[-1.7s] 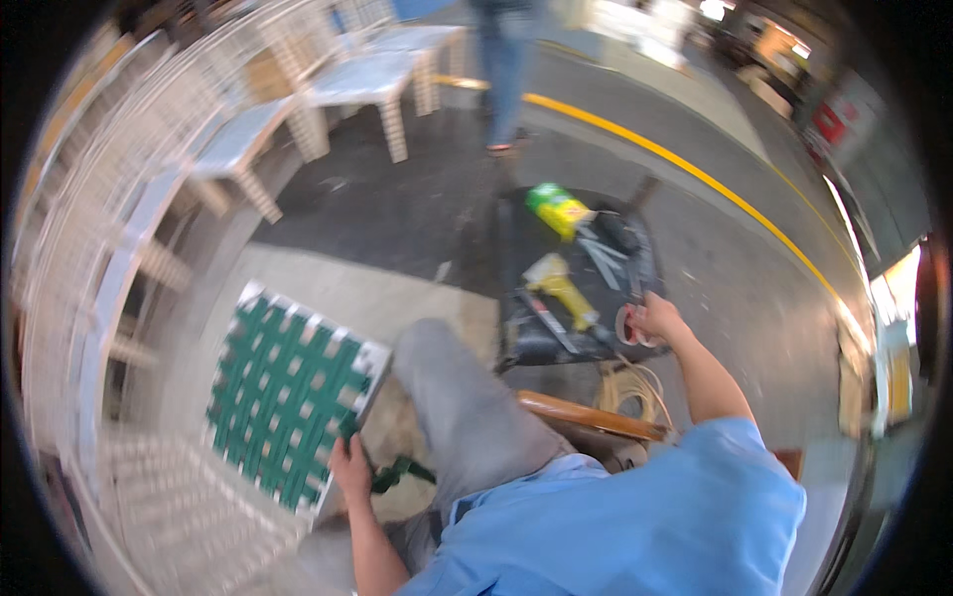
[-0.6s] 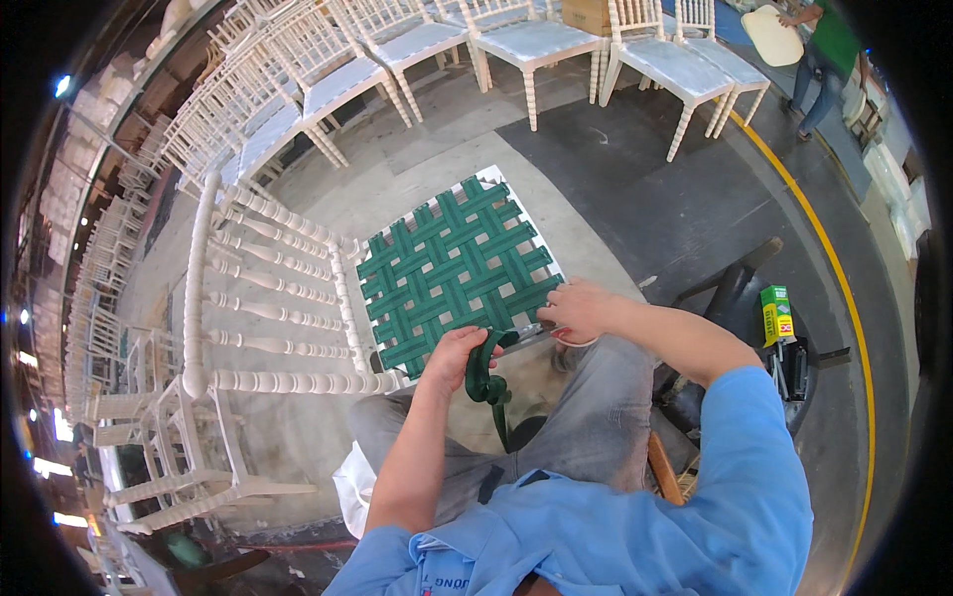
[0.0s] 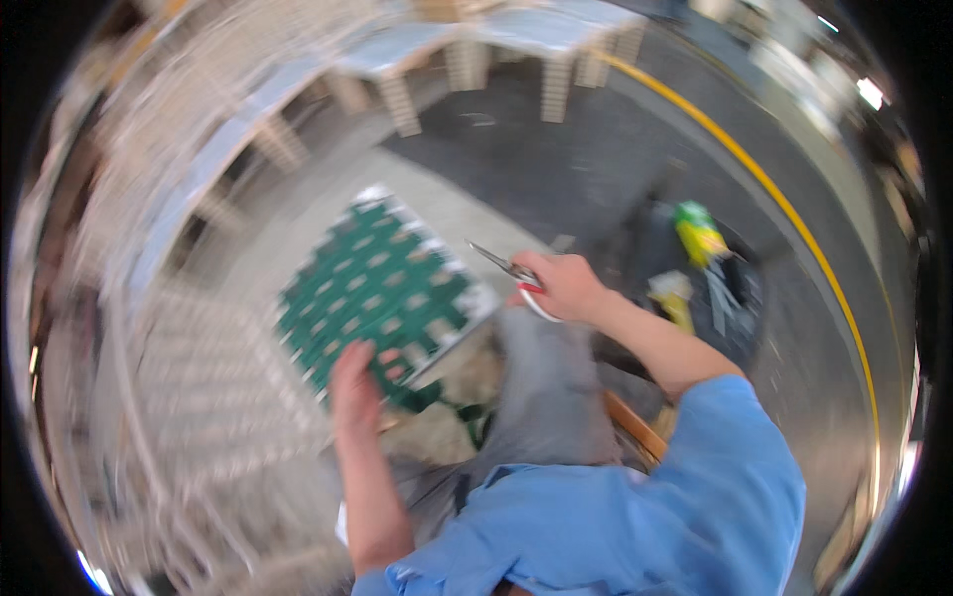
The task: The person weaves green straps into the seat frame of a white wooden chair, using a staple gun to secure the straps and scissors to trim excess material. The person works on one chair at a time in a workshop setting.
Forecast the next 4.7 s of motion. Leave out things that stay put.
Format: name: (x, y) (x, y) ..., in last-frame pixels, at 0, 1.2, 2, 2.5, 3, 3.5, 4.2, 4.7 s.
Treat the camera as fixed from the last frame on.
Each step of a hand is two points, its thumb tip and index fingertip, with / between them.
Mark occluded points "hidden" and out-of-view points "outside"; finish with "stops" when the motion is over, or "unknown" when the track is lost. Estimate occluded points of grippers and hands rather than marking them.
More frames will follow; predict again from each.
white wooden chair with green woven seat: (357, 305) (357, 305) (357, 305) (357, 305) (336, 322) (337, 352) (333, 345) (333, 345)
green webbing strap: (424, 396) (391, 344) (427, 333) (472, 347) (470, 292) (465, 349) (413, 439) (393, 403)
red-handled scissors: (514, 274) (721, 373) stops
left hand: (366, 347)/(369, 340) (355, 373)/(350, 345) (383, 324)/(373, 286) (501, 426)/(455, 383) (285, 430)/(284, 432) (250, 441)/(250, 443) (341, 431)/(391, 384) (330, 377)/(339, 362)
right hand: (513, 296)/(520, 269) (398, 334)/(388, 340) (462, 324)/(455, 341) (472, 221)/(449, 237) (438, 260)/(440, 278) (449, 347)/(454, 366) (437, 467)/(439, 463) (454, 430)/(453, 428)

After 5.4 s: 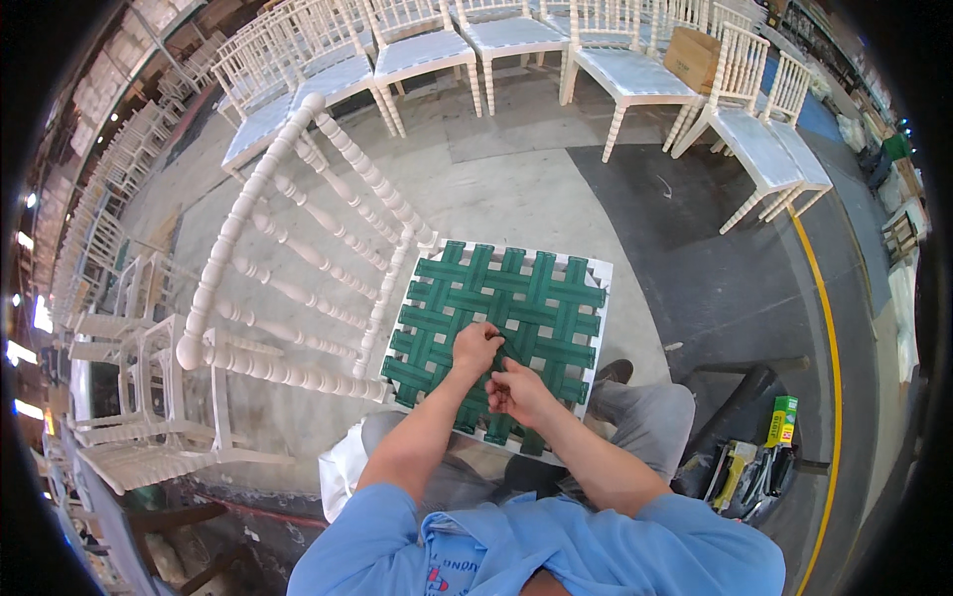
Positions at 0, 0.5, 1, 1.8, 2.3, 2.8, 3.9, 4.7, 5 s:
green webbing strap: (506, 380) (486, 348) (488, 355) (510, 366) (522, 399) (502, 402) (499, 338) (510, 367) (511, 382)
left hand: (503, 337)/(496, 331) (475, 328)/(474, 338) (477, 307)/(472, 313) (438, 291)/(449, 298) (475, 324)/(484, 331) (445, 331)/(451, 333) (438, 295)/(435, 283) (452, 276)/(438, 257) (442, 271)/(432, 252)
right hand: (495, 374)/(499, 358) (501, 317)/(480, 334) (475, 379)/(474, 387) (542, 431)/(554, 422) (493, 341)/(488, 323) (466, 336)/(464, 322) (456, 255)/(458, 254) (518, 230)/(516, 232) (760, 387)/(755, 393)

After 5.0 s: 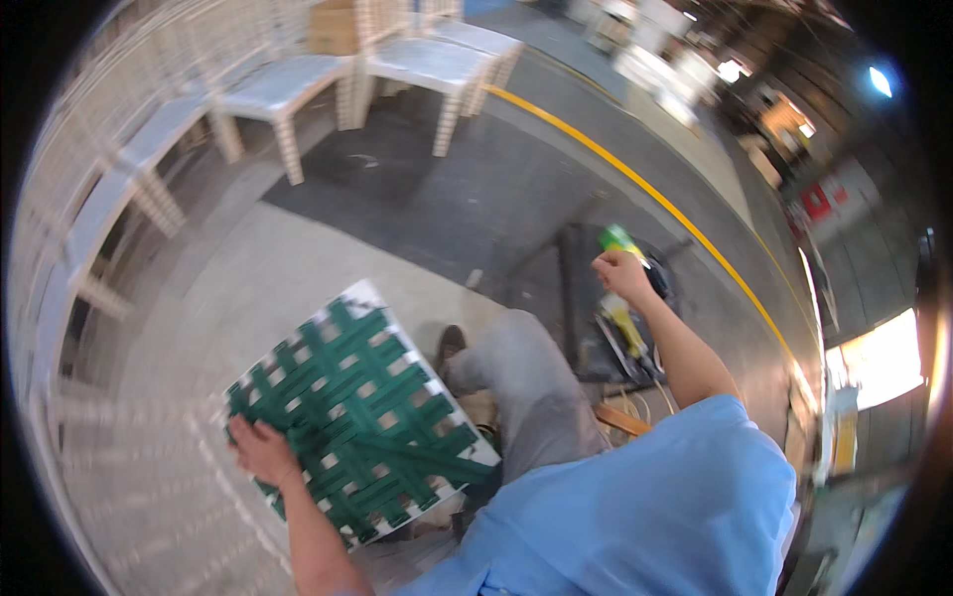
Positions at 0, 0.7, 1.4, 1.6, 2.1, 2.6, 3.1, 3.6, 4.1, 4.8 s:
green webbing strap: (395, 450) (405, 457) (381, 441) (378, 440) (379, 444) (375, 442) (372, 442) (374, 443) (394, 454) (416, 436)
yellow pneumatic staple gun: (622, 331) (627, 326) (251, 393) (249, 398) (249, 403) (244, 409) (247, 411) (274, 389) (350, 373) (331, 370)
left hand: (257, 423)/(235, 415) (261, 417)/(241, 404) (268, 416)/(244, 406) (269, 415)/(245, 405) (268, 416)/(247, 408) (266, 420)/(265, 415) (267, 423)/(266, 419) (264, 424)/(266, 420) (340, 474)/(353, 469) (468, 432)/(469, 445)
right hand: (592, 261)/(592, 267) (627, 333)/(630, 304) (231, 398)/(240, 389) (229, 405)/(238, 396) (234, 408)/(243, 399) (233, 416)/(243, 409) (238, 416)/(246, 407) (260, 382)/(268, 378) (322, 373)/(332, 368) (415, 403)/(425, 411)

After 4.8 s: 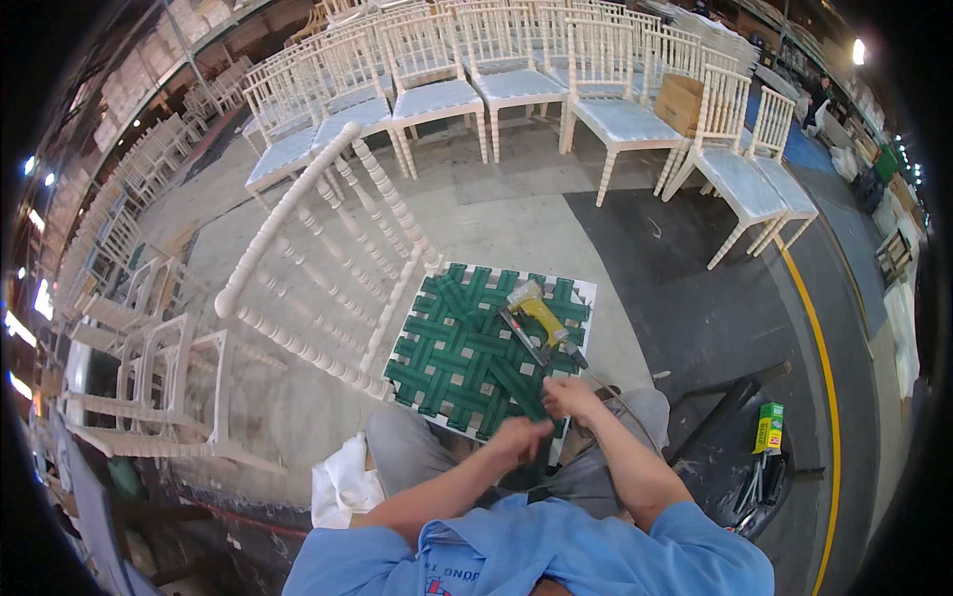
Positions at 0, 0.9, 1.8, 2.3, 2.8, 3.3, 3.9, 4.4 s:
white wooden chair with green woven seat: (462, 343) (453, 333) (447, 316) (456, 316) (452, 319) (459, 315) stops
green webbing strap: (521, 395) (498, 414) (500, 386) (511, 389) (508, 389) (511, 389) stops
yellow pneumatic staple gun: (536, 319) (536, 319) (536, 319) (536, 319) (536, 319) (536, 319) (536, 319) (520, 289)
left hand: (553, 421)/(544, 432) (460, 401)/(482, 399) (446, 376)/(454, 388) (456, 372)/(457, 381) (453, 371)/(453, 381) (538, 427)/(520, 444) (534, 428)/(520, 442) (539, 434)/(527, 433)
right hand: (542, 377)/(541, 392) (488, 395)/(486, 405) (508, 420)/(513, 424) (533, 433)/(533, 452) (527, 434)/(535, 444) (529, 447)/(531, 448) (536, 436)/(541, 433) (517, 290)/(534, 279)

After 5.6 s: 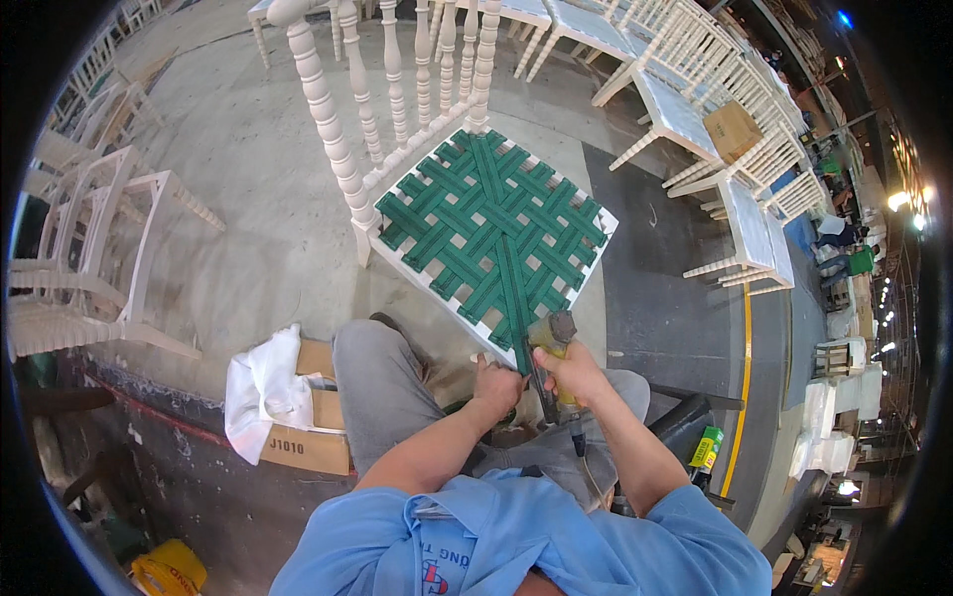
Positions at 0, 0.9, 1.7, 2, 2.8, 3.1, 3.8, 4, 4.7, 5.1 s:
green webbing strap: (517, 320) (515, 352) (502, 344) (499, 344) (494, 376) (481, 366) (492, 366) (501, 357) (524, 357) (517, 385)
red-handled scissors: (652, 530) (652, 530) (652, 530) (652, 530) (652, 530) (652, 530) (680, 501) (638, 406) (552, 337) (675, 440)
yellow pneumatic staple gun: (558, 362) (595, 372) (557, 355) (552, 360) (685, 481) (688, 474) stops
left hand: (529, 377)/(513, 379) (524, 328)/(528, 336) (515, 304)/(524, 313) (513, 302)/(522, 310) (508, 354)/(502, 342) (501, 341)/(492, 332) (513, 324)/(507, 331) (513, 302)/(514, 312) (539, 317)/(539, 322) (514, 357)/(522, 351)
right hand: (534, 352)/(540, 348) (574, 353)/(571, 353) (533, 350)/(542, 345) (527, 352)/(533, 346) (683, 459)/(667, 462) (655, 490)/(653, 497) (662, 501)/(682, 490) (627, 423)/(651, 396) (562, 356)/(558, 336) (668, 436)/(681, 441)

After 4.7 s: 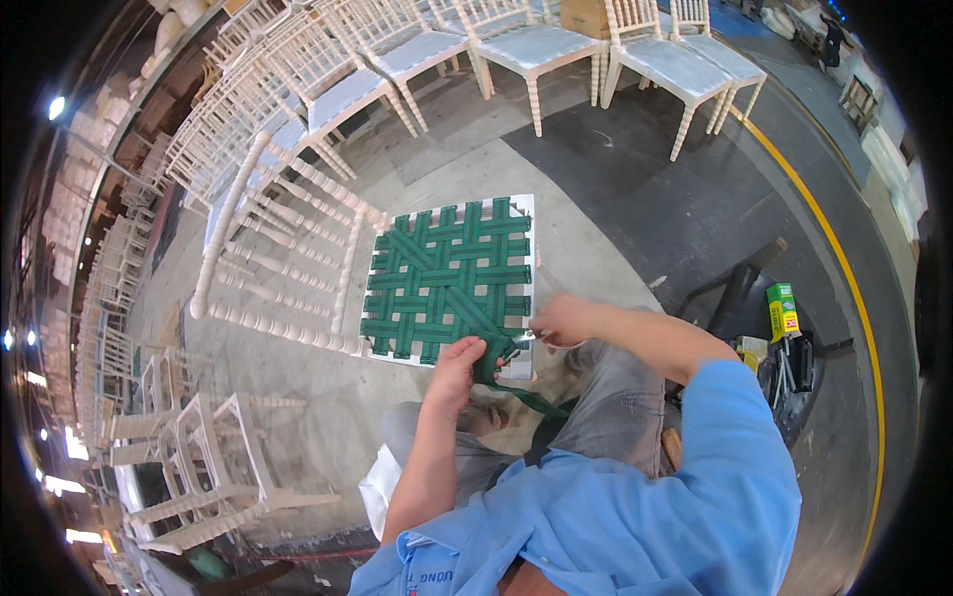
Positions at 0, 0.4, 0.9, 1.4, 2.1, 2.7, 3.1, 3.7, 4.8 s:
white wooden chair with green woven seat: (424, 286) (424, 286) (424, 286) (424, 286) (429, 253) (438, 259) (436, 249) (458, 300) (454, 293)
green webbing strap: (494, 375) (511, 396) (551, 410) (547, 401) (484, 399) (483, 403) (492, 411) (422, 368) (495, 345)
red-handled scissors: (536, 334) (732, 338) (785, 423) hidden hidden hidden hidden hidden (758, 418)
left hand: (482, 340)/(490, 342) (490, 379)/(497, 370) (545, 375)/(552, 384) (526, 364)/(542, 367) (449, 372)/(458, 367) (465, 393)/(467, 381) (480, 402)/(486, 377) (443, 394)/(429, 347) (447, 307)/(434, 291)
right hand: (551, 344)/(538, 331) (698, 345)/(724, 337) (776, 420)/(789, 422) (588, 239)/(592, 232) (535, 255)/(525, 261) (526, 284)/(536, 272) (506, 286)/(509, 278) (535, 326)/(540, 292) (535, 375)/(534, 379)

